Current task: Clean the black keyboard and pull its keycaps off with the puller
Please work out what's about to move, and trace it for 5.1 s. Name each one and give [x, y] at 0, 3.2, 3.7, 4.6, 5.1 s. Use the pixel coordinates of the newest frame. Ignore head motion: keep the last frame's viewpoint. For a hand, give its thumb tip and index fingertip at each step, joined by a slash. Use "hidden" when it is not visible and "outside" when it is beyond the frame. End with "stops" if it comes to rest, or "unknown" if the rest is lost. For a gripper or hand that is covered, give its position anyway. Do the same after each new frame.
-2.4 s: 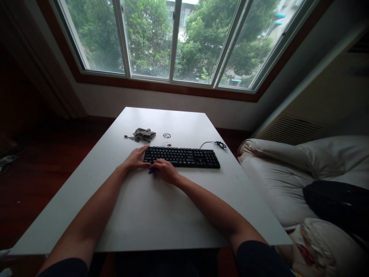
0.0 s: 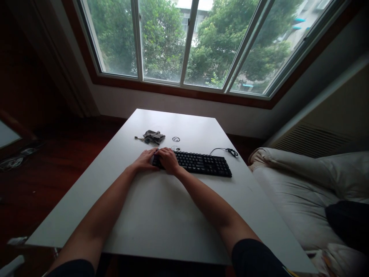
purple cleaning pad: [158, 155] hidden [165, 149] [187, 157] [217, 161]

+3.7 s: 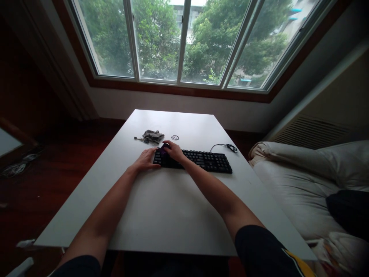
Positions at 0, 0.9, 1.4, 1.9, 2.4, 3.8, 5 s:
purple cleaning pad: [165, 148] [187, 155] [216, 158] [227, 158] [159, 155] [235, 163] [158, 158]
right hand: [165, 148]/[164, 144] [187, 154]/[188, 153] [218, 156]/[218, 155] [228, 156]/[227, 154] [161, 155]/[159, 152] [235, 162]/[235, 161] [158, 162]/[157, 158]

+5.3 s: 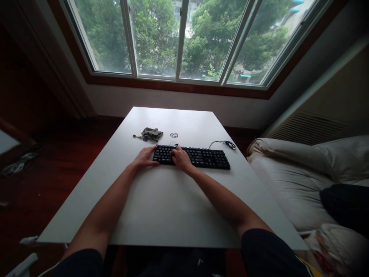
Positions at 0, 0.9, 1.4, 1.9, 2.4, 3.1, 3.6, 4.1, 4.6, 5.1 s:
purple cleaning pad: [172, 155] [206, 158] [207, 160] [208, 161] [215, 159] [206, 161] [209, 160] [207, 163] [214, 159] [214, 159]
right hand: [174, 157]/[171, 155] [210, 160]/[203, 159] [212, 160]/[205, 158] [213, 162]/[206, 160] [215, 160]/[210, 157] [210, 162]/[204, 158] [214, 161]/[208, 159] [212, 163]/[205, 163] [217, 160]/[211, 157] [213, 159]/[211, 157]

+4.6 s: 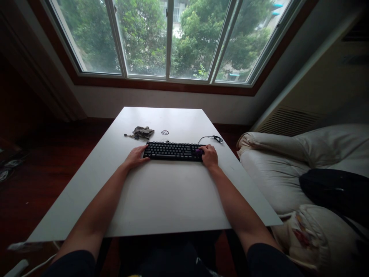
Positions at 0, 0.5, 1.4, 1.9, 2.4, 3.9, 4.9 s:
purple cleaning pad: [201, 152] [200, 152] [204, 152] [208, 152] [208, 150] [213, 152] [203, 149]
right hand: [204, 152]/[198, 149] [200, 152]/[198, 150] [205, 152]/[204, 152] [207, 154]/[208, 154] [208, 152]/[209, 150] [211, 152]/[213, 152] [204, 152]/[204, 151]

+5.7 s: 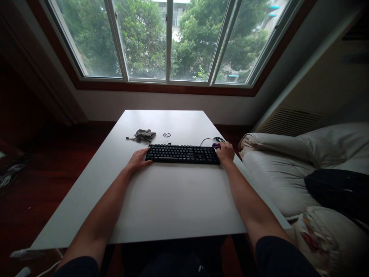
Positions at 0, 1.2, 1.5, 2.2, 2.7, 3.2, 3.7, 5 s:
purple cleaning pad: [217, 146] [196, 147] [196, 149] [199, 146] [200, 145] [188, 146] [183, 146] [160, 144]
right hand: [219, 147]/[217, 145] [200, 146]/[196, 145] [196, 152]/[194, 146] [201, 148]/[198, 145] [201, 147]/[198, 146] [189, 147]/[187, 145] [183, 147]/[181, 146] [161, 146]/[160, 145]

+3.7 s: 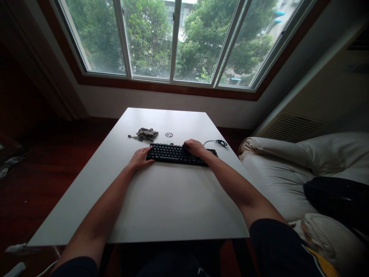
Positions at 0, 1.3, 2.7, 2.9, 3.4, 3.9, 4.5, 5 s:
purple cleaning pad: [186, 147] [163, 144] [170, 145] [170, 148] [149, 157] [177, 161] [224, 156] [211, 147]
right hand: [186, 148]/[184, 147] [164, 146]/[163, 144] [171, 146]/[170, 145] [170, 151]/[166, 147] [150, 160]/[149, 159] [178, 164]/[176, 162] [223, 154]/[224, 153] unknown

